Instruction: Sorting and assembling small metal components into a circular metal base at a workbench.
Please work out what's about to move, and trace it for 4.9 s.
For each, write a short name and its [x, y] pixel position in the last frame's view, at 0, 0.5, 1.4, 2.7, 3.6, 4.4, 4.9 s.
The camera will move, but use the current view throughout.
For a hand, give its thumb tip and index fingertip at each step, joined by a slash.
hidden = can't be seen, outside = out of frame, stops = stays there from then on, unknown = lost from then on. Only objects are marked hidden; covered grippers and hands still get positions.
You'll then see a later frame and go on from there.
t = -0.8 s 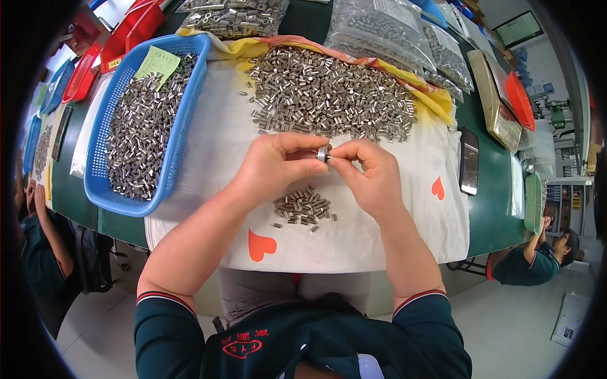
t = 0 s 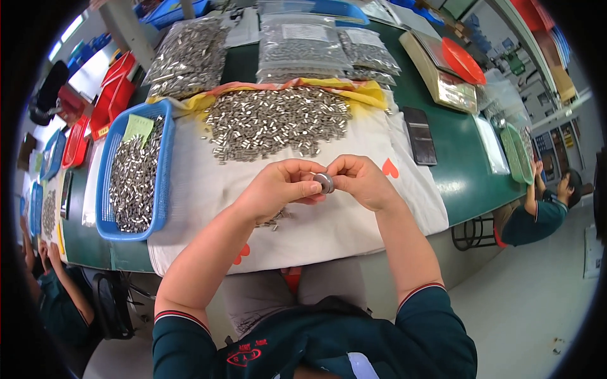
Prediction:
round metal ring gauge: [323, 183] [349, 197] [327, 181] [275, 169] [280, 176] [282, 183] [278, 174]
left hand: [317, 186]/[324, 175] [344, 196]/[348, 189] [316, 175]/[324, 166] [270, 176]/[277, 157] [279, 182]/[282, 166] [280, 192]/[287, 176] [278, 184]/[282, 168]
right hand: [327, 180]/[324, 176] [357, 194]/[353, 191] [392, 101]/[391, 99] [287, 169]/[284, 164] [289, 176]/[288, 169] [307, 164]/[307, 159] [303, 163]/[302, 159]

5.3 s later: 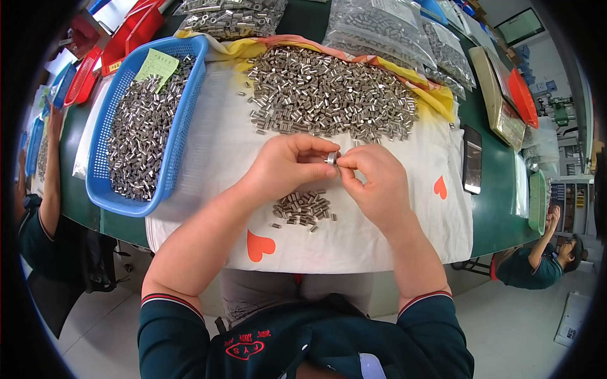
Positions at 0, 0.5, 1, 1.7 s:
round metal ring gauge: [333, 158] [332, 159] [330, 175] [331, 168]
right hand: [344, 167]/[345, 164] [344, 167]/[345, 161] [362, 148]/[361, 145] [357, 145]/[362, 144]

